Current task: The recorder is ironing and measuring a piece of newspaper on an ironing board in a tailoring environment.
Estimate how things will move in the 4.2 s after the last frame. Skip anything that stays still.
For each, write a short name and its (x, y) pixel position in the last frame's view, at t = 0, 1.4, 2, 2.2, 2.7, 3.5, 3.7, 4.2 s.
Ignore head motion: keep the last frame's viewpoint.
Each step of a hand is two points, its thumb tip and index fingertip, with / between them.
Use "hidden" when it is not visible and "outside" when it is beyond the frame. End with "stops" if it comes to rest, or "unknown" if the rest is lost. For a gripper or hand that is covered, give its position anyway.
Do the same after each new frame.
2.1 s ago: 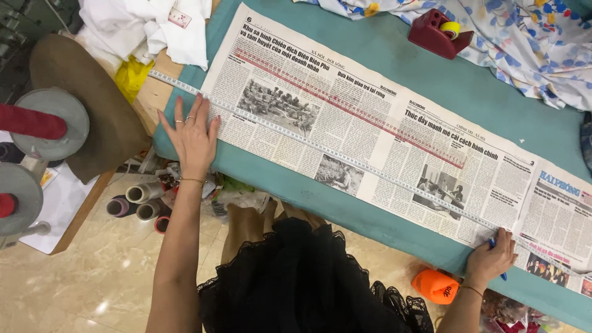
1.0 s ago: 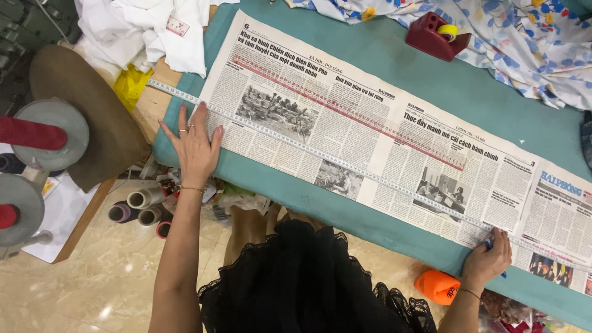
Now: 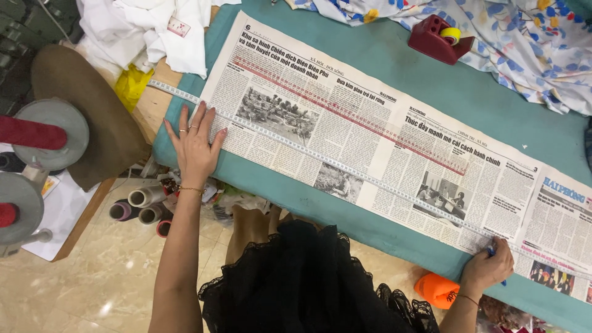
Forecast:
white measuring tape: (370, 180) (367, 187) (363, 193) (366, 192) (354, 190) (350, 187) (358, 186) (363, 190)
blue ballpoint pen: (495, 260) (422, 235) (481, 264) (485, 265) (527, 224) (413, 152) stops
left hand: (224, 131)/(213, 112) (235, 124)/(208, 115) (225, 131)/(188, 116) (226, 131)/(191, 118) (230, 133)/(197, 118) (244, 134)/(201, 114) stops
right hand: (487, 254)/(492, 241) (413, 233)/(407, 206) (472, 261)/(475, 234) (478, 263)/(480, 235) (507, 203)/(554, 187) (353, 179)/(357, 155) (330, 207)/(331, 177) (372, 219)/(369, 192)

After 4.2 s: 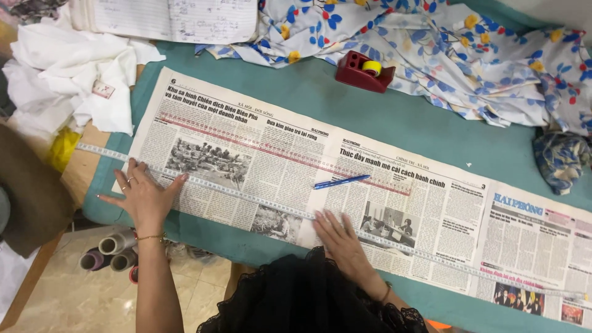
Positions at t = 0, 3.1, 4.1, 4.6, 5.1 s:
white measuring tape: (311, 216) (279, 193) (311, 196) stops
blue ballpoint pen: (340, 181) (340, 181) (319, 208) (326, 217) (330, 221)
left hand: (187, 179)/(141, 165) (161, 158)/(132, 143) (179, 172)/(151, 159) (176, 178)/(151, 162) (172, 178)/(147, 163)
right hand: (325, 244)/(315, 218) (402, 192)/(414, 168) (329, 208)/(326, 193) (337, 212)/(329, 198) (342, 216)/(334, 202)

